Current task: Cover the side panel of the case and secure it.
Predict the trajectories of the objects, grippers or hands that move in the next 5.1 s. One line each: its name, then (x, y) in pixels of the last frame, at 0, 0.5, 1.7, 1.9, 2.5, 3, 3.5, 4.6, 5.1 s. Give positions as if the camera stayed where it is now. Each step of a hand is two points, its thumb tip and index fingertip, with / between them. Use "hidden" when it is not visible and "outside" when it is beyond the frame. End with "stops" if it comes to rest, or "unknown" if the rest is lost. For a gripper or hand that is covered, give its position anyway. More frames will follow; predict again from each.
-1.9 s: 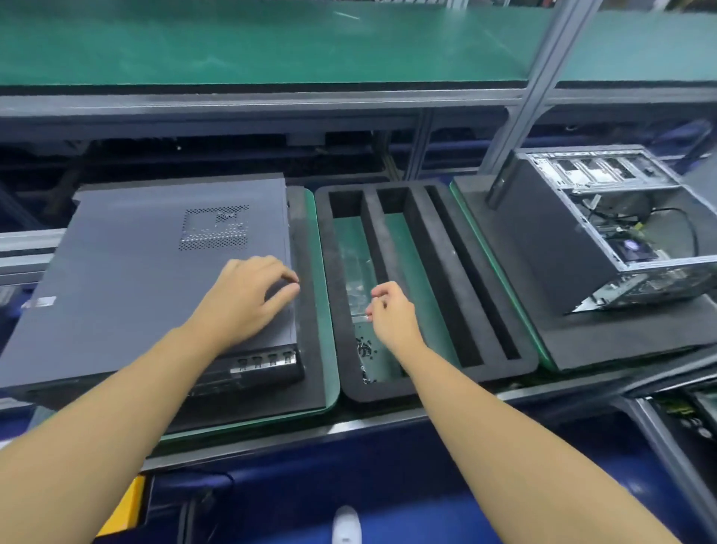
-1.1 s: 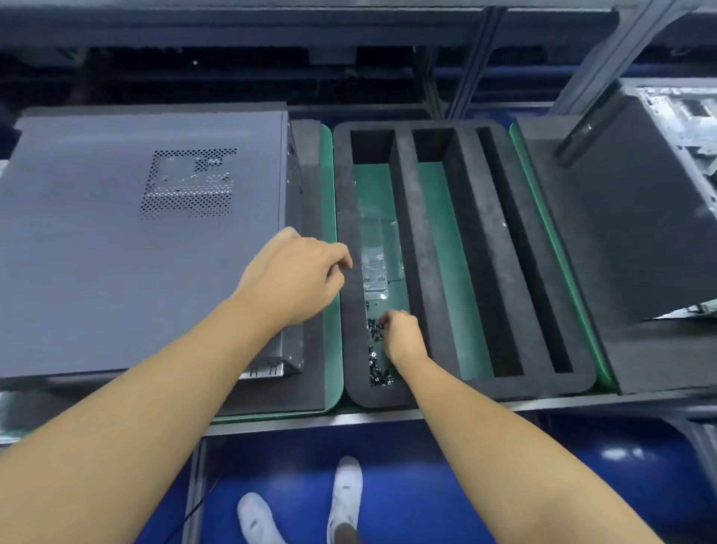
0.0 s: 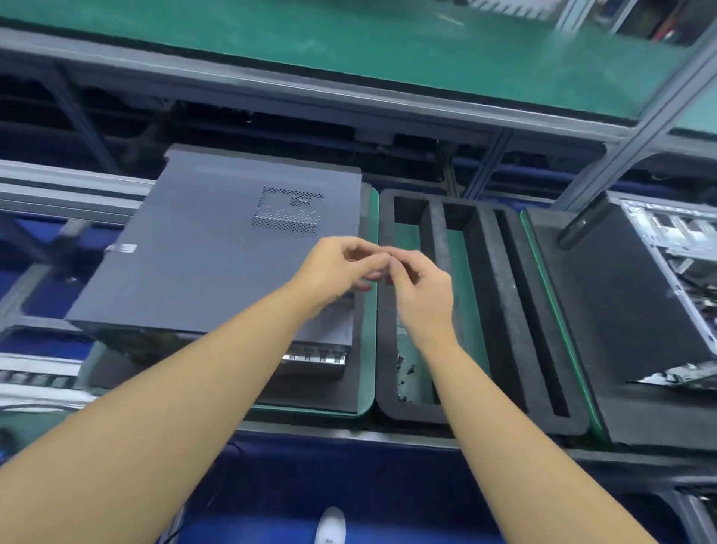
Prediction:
black corded electric screwdriver: hidden hidden outside (6, 493) (62, 468) (88, 467) (171, 528) (305, 488) (320, 480)
small black screw: (388, 257) outside outside outside (18, 392) (62, 362) (208, 365) (311, 371) (321, 363)
left hand: (386, 256)/(387, 254) outside outside outside (14, 383)/(20, 385) (57, 350)/(73, 353) (205, 355)/(220, 361) (317, 339)/(339, 320) (326, 345)/(338, 323)
right hand: (393, 262)/(380, 255) outside outside outside (47, 519)/(53, 426) (49, 517)/(98, 409) outside/(184, 453) (275, 502)/(325, 437) (292, 503)/(340, 425)

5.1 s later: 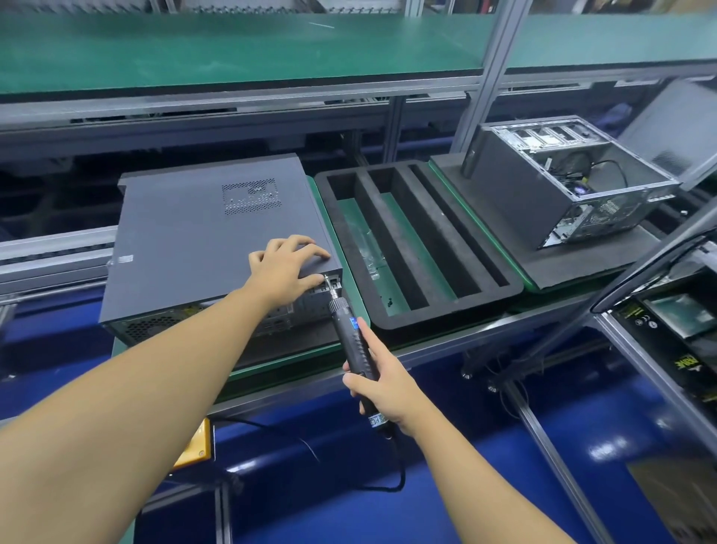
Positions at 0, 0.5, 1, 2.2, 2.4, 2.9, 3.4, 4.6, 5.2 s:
black corded electric screwdriver: (356, 354) (351, 354) (351, 350) (445, 309) (448, 290) (452, 281) (451, 285) (362, 366) (332, 381)
small black screw: hidden hidden hidden hidden hidden hidden (403, 270) (298, 295) (260, 313)
left hand: (323, 274)/(327, 256) (320, 281)/(327, 258) (321, 280)/(327, 258) (377, 271)/(393, 275) (381, 276)/(387, 281) (380, 297)/(382, 300) (400, 269)/(398, 273) (294, 300)/(306, 294) (256, 312)/(270, 319)
right hand: (343, 376)/(356, 316) (334, 368)/(354, 308) (337, 362)/(356, 301) (429, 327)/(438, 285) (431, 303)/(442, 268) (437, 289)/(452, 262) (437, 293)/(451, 266) (363, 405)/(347, 331) (329, 418)/(312, 338)

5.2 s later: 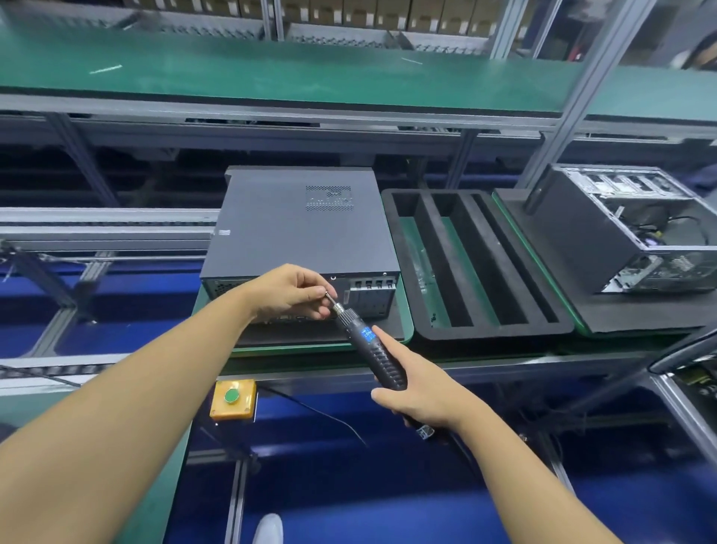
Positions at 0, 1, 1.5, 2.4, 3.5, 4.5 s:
black corded electric screwdriver: (380, 361) (277, 360) (268, 353) (260, 352) (252, 351) (286, 357)
small black screw: (326, 294) (258, 286) (255, 279) (253, 278) (252, 278) hidden
left hand: (323, 292)/(334, 300) (241, 288)/(241, 261) (259, 282)/(261, 255) (257, 281)/(261, 254) (254, 281)/(261, 254) (263, 278)/(259, 255)
right hand: (372, 392)/(368, 322) (257, 388)/(282, 327) (248, 375)/(278, 320) (240, 369)/(261, 315) (227, 361)/(251, 323) (264, 373)/(290, 318)

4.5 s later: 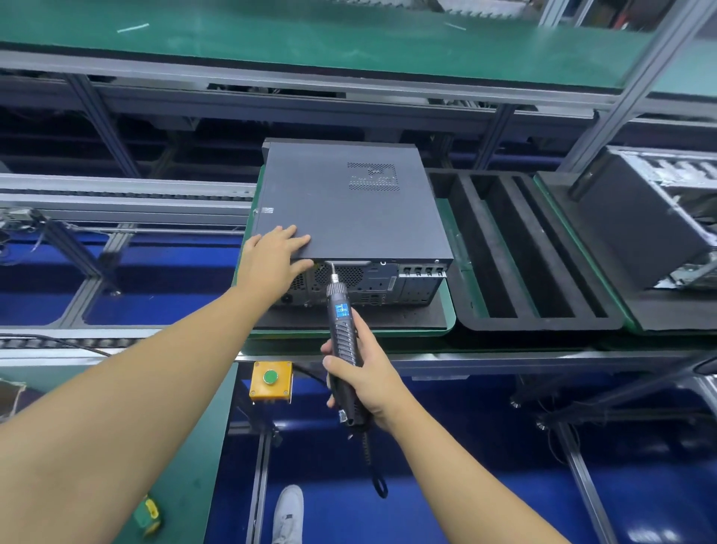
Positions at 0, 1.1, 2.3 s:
black corded electric screwdriver: (344, 345) (164, 408) (158, 415)
left hand: (310, 260)/(304, 235) (162, 392)/(174, 390) (218, 394)/(223, 394)
right hand: (321, 361)/(344, 304) (151, 420)/(165, 400) (288, 395)/(276, 377)

